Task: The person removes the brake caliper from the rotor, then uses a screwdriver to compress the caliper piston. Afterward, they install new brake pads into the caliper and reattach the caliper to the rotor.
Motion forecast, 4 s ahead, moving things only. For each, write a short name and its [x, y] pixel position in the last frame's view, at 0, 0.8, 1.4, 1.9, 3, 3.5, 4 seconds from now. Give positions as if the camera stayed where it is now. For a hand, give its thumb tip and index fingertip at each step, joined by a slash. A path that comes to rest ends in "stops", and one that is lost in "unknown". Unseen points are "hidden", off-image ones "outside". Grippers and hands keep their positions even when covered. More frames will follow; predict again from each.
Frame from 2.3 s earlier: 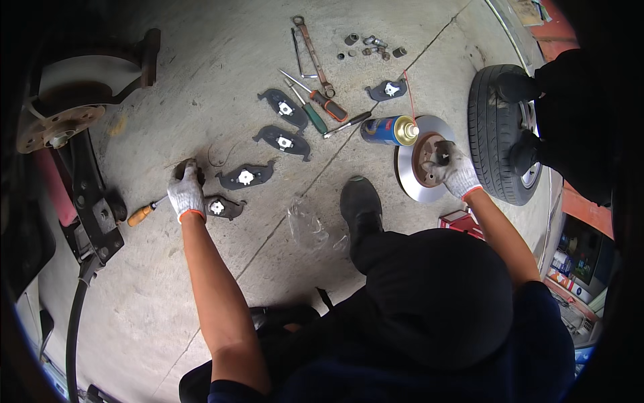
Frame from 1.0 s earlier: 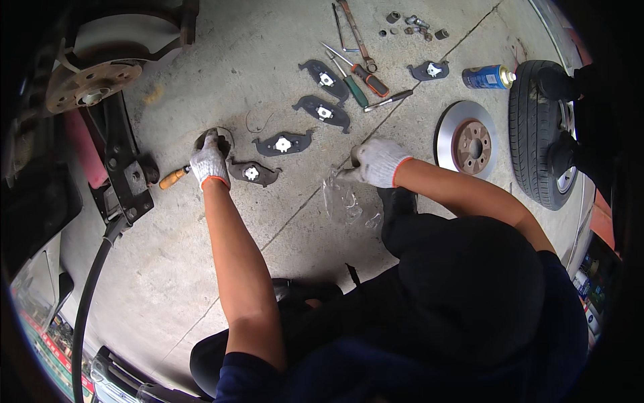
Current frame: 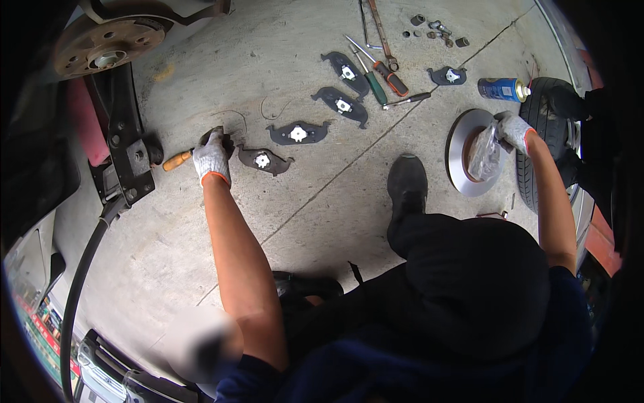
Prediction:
clear plastic bag: [485, 154] [493, 176] [503, 209] hidden hidden hidden hidden
brake pad with spring clip: [298, 133] [299, 132] [289, 88] [228, 67] hidden hidden hidden
left hand: [217, 128]/[219, 128] [242, 147]/[240, 158] [261, 97]/[254, 75] [259, 75]/[258, 47] unknown
right hand: [501, 135]/[494, 129] [315, 145]/[312, 121] [311, 118]/[325, 98] [247, 62]/outside unknown

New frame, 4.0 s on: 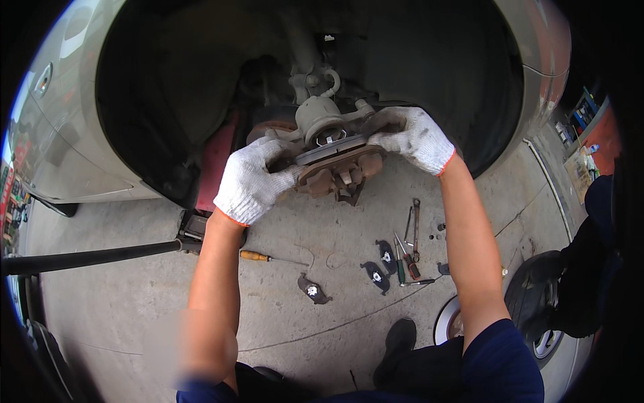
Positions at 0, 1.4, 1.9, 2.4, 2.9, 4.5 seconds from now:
brake pad with spring clip: [331, 150] [329, 159] [329, 161] [330, 162] [329, 165] [337, 169]
left hand: [300, 171]/[292, 151] [324, 168]/[296, 103] [337, 170]/[300, 99] [338, 168]/[304, 98] [337, 166]/[301, 103] [344, 166]/[309, 111]
right hand: [371, 143]/[365, 132] [375, 149]/[365, 137] [342, 181]/[356, 135] [340, 179]/[352, 135] [357, 144]/[354, 139] [358, 157]/[349, 152]

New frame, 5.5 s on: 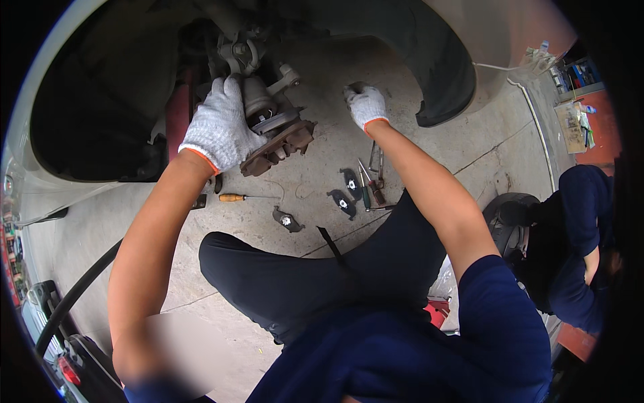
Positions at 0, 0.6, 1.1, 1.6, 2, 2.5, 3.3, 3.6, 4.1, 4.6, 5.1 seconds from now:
brake pad with spring clip: [276, 121] [281, 120] [278, 120] [285, 120] [296, 123] [286, 122] [277, 125] [282, 124] [274, 128] stops
orange-handled screwdriver: [245, 197] [245, 197] [245, 197] [245, 197] [273, 185] [317, 167] [395, 64] [380, 76] [379, 80] [385, 79] [399, 82]
brake caliper: [265, 111] [271, 110] [269, 109] [273, 109] [286, 113] [276, 112] [267, 115] [272, 113] [264, 117] stops
left hand: [266, 131]/[235, 80] [271, 131]/[238, 79] [274, 132]/[240, 80] [270, 132]/[237, 85] [280, 131]/[248, 81] [271, 133]/[241, 84] [268, 135]/[228, 85] [276, 132]/[237, 82] [270, 136]/[231, 82] [277, 136]/[238, 80] [277, 136]/[236, 81]
right hand: [346, 89]/[350, 91] [364, 184]/[368, 183] [382, 188]/[386, 187] [315, 189]/[315, 185] [272, 197]/[273, 196] [336, 192]/[337, 187] [362, 73]/[366, 72] [370, 85]/[374, 85] [383, 110]/[374, 83] [387, 95]/[386, 78] [394, 75]/[383, 73]

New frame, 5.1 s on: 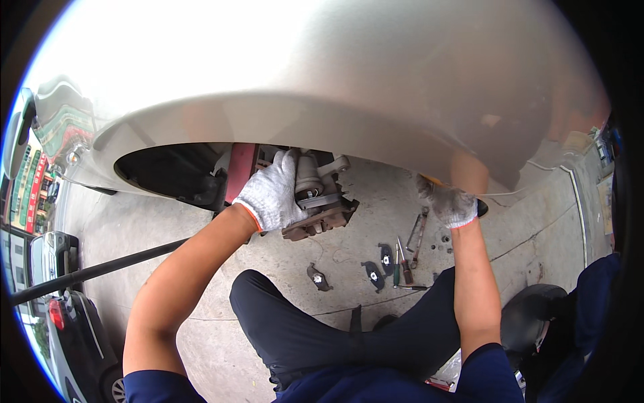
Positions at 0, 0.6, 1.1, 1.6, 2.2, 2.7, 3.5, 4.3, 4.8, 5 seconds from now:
orange-handled screwdriver: [429, 179] [397, 178] [397, 180] hidden hidden [363, 185] [401, 180] [398, 176] stops
left hand: [317, 208]/[292, 150] [317, 206]/[296, 142] [321, 208]/[292, 152] [318, 202]/[311, 161] [322, 210]/[318, 193] [316, 211]/[303, 160] [323, 211]/[299, 146] [322, 209]/[294, 145] stops
right hand: [429, 168]/[423, 161] [451, 157]/[442, 161] [437, 164]/[436, 160] [449, 176]/[456, 172] [445, 177]/[449, 171] [462, 169]/[463, 168] [453, 160]/[454, 158] [453, 159]/[453, 152] [443, 161]/[444, 154] [447, 158]/[451, 150]

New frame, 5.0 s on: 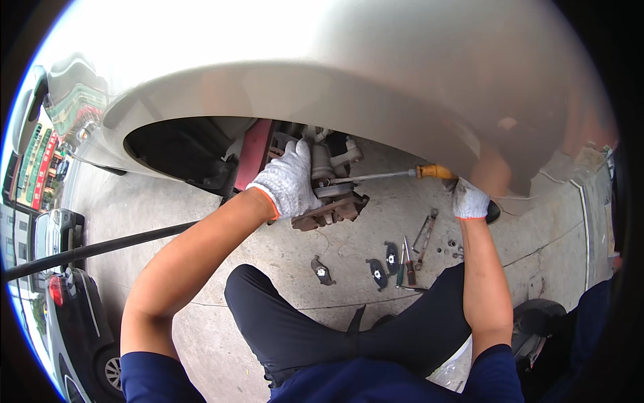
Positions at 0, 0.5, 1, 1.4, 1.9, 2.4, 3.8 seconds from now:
orange-handled screwdriver: [408, 172] [377, 184] [406, 184] [425, 185] [376, 245] [309, 188] [309, 188]
brake caliper: [325, 176] [324, 184] [328, 213] [326, 179] stops
left hand: [331, 201]/[305, 135] [322, 204]/[318, 162] [332, 206]/[328, 183] [331, 197]/[308, 143] [328, 199]/[304, 145] [329, 199]/[308, 142] [332, 201]/[312, 139]
right hand: [458, 160]/[462, 153] [472, 165]/[460, 158] [477, 164]/[469, 162] [446, 185]/[441, 189] [392, 220]/[407, 222] [349, 194]/[340, 143] [350, 185]/[342, 142]

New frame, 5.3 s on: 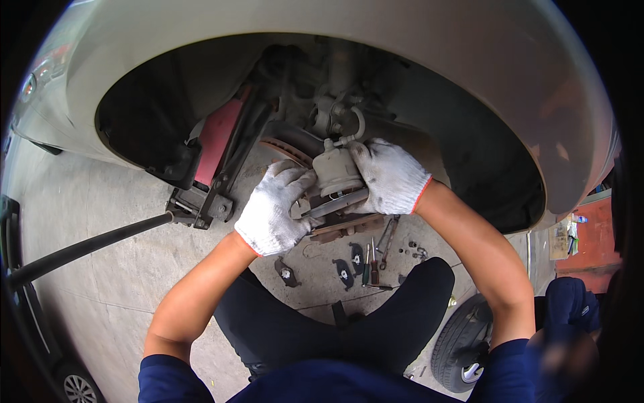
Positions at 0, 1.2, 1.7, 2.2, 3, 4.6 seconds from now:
brake pad with spring clip: [337, 204] [349, 200] [356, 209] [357, 200] [347, 206] [345, 206]
orange-handled screwdriver: [276, 182] [276, 182] [276, 182] [252, 180] [244, 217] [281, 206]
brake caliper: [338, 182] [347, 179] [356, 186] [353, 174] [345, 183] [343, 183]
left hand: [313, 214]/[314, 176] [301, 218]/[295, 204] [296, 206]/[297, 202] [270, 187]/[270, 184] [230, 235]/[249, 218] [277, 226]/[283, 214]
right hand: [356, 208]/[356, 148] [359, 206]/[361, 142] [365, 211]/[371, 149] [360, 197]/[356, 135] [358, 209]/[358, 147] [355, 210]/[358, 145]

